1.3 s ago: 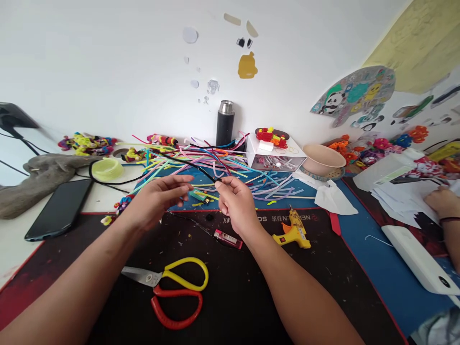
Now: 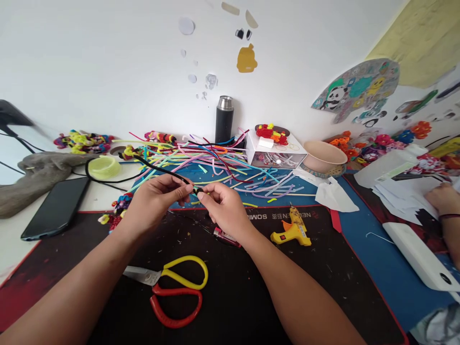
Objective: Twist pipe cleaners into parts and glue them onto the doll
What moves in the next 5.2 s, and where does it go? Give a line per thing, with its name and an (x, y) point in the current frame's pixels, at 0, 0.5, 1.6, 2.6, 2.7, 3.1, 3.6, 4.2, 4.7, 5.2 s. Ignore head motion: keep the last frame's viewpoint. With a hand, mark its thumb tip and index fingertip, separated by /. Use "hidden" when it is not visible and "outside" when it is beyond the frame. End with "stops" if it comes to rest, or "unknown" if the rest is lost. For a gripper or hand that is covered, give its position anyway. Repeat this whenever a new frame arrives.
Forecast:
black pipe cleaner with coiled end: (176, 175) (177, 185) (179, 189) (178, 183) (180, 186) (181, 182) (181, 179) (182, 183) (186, 183) (187, 189)
right hand: (196, 194)/(200, 196) (201, 187)/(203, 192) (200, 187)/(205, 192) (199, 189)/(202, 193) (200, 188)/(204, 193) (200, 191)/(203, 195) (195, 197)/(199, 199) (199, 189)/(203, 196) (192, 203)/(201, 208) (201, 186)/(206, 193)

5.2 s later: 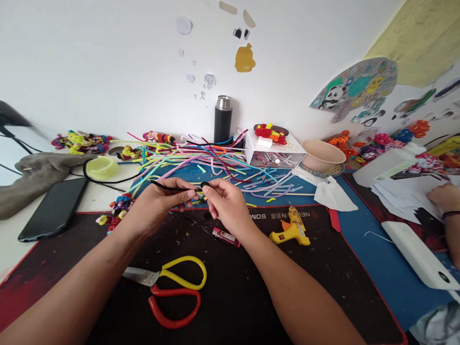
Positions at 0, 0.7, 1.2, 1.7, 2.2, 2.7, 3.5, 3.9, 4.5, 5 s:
left hand: (201, 193)/(194, 189) (197, 188)/(188, 197) (197, 190)/(187, 195) (196, 187)/(191, 189) (205, 196)/(199, 190) (200, 190)/(195, 192) (203, 189)/(194, 195) (200, 190)/(192, 197) (203, 194)/(191, 201) (195, 187)/(190, 188)
right hand: (200, 186)/(205, 193) (195, 197)/(199, 201) (195, 197)/(200, 201) (196, 190)/(200, 195) (201, 186)/(205, 192) (197, 191)/(203, 197) (196, 191)/(201, 195) (198, 192)/(202, 197) (194, 198)/(198, 199) (198, 196)/(202, 201)

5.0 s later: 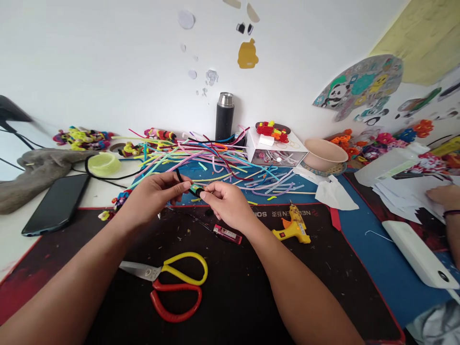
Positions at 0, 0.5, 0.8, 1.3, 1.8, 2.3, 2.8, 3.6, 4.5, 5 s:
black pipe cleaner with coiled end: (193, 189) (202, 191) (197, 185) (201, 192) (201, 193) (202, 190) (200, 190) (203, 196) (208, 214) (208, 216)
left hand: (196, 184)/(191, 185) (198, 193)/(198, 193) (193, 187)/(191, 192) (193, 189)/(194, 194) (193, 190)/(194, 195) (197, 191)/(197, 195) (193, 190)/(196, 195) (195, 193)/(198, 198) (203, 213)/(202, 220) (202, 215)/(201, 223)
right hand: (199, 193)/(204, 198) (203, 191)/(204, 195) (204, 187)/(205, 191) (202, 190)/(204, 194) (203, 191)/(206, 197) (204, 190)/(206, 195) (200, 188)/(201, 191) (210, 179)/(212, 186) (206, 175)/(210, 185) (203, 177)/(208, 187)

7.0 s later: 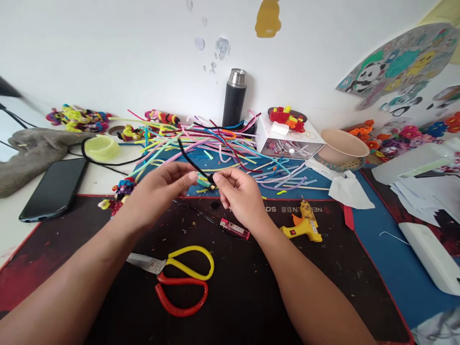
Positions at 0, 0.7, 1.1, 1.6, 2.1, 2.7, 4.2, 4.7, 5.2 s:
black pipe cleaner with coiled end: (200, 171) (194, 177) (195, 179) (194, 178) (195, 176) (194, 175) (197, 174) (172, 157) (169, 154)
left hand: (201, 169)/(193, 172) (208, 180)/(198, 187) (206, 181)/(198, 188) (207, 181)/(198, 186) (202, 176)/(192, 182) (198, 173)/(192, 179) (195, 171)/(189, 170) (170, 153)/(167, 156) (164, 149)/(163, 159)
right hand: (211, 173)/(215, 182) (200, 185)/(206, 189) (203, 190)/(206, 196) (202, 188)/(203, 192) (206, 180)/(207, 185) (219, 166)/(218, 175) (208, 174)/(211, 182) (166, 279)/(174, 254) (184, 289)/(182, 272)

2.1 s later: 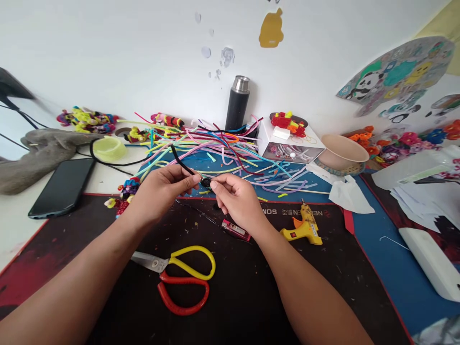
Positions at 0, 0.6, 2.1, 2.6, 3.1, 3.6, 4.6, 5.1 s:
black pipe cleaner with coiled end: (198, 177) (198, 177) (201, 175) (179, 159) (176, 155) (154, 143) (174, 158) (185, 166)
red and yellow scissors: (172, 270) (172, 270) (172, 270) (169, 272) (175, 266) (191, 251) (199, 235) (198, 221)
left hand: (206, 178)/(196, 183) (202, 174)/(196, 181) (200, 172)/(194, 172) (176, 155)/(173, 158) (170, 151)/(168, 161) (144, 137)/(151, 146) unknown
right hand: (210, 182)/(210, 187) (223, 169)/(221, 177) (212, 175)/(214, 183) (169, 277)/(177, 253) (186, 289)/(184, 272) (185, 283)/(193, 255) (198, 223)/(178, 227) (186, 208)/(182, 213)

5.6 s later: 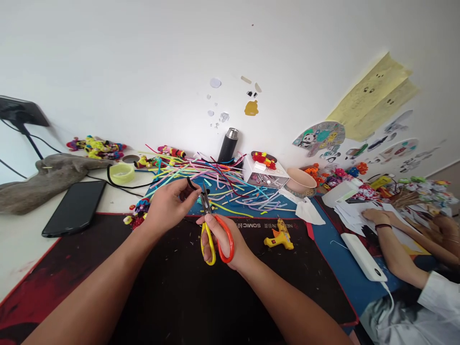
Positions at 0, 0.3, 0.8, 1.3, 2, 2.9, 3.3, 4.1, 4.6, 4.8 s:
black pipe cleaner with coiled end: (203, 191) (204, 193) (206, 198) (203, 206) (200, 215) (200, 215) (200, 215) (200, 216) (206, 205) (212, 203)
red and yellow scissors: (211, 223) (213, 224) (211, 227) (205, 240) (203, 243) (179, 288) (184, 285) stops
short black pipe cleaner offcut: hidden hidden (196, 186) (201, 195) (191, 186) (181, 186) (191, 179) (213, 186) stops
left hand: (201, 190)/(196, 195) (202, 191)/(197, 197) (202, 193)/(195, 200) (199, 203)/(192, 208) (192, 193)/(188, 198) (183, 186)/(183, 187) (191, 184)/(186, 188) (197, 212)/(199, 212) (205, 206)/(199, 208) (214, 203)/(204, 206)
right hand: (207, 213)/(195, 222) (206, 214)/(196, 224) (202, 220)/(197, 229) (195, 240)/(194, 240) (190, 240)/(190, 246) (178, 287)/(179, 277) (205, 205)/(199, 211) (225, 196)/(220, 200) (218, 200)/(214, 204) (214, 203)/(210, 204)

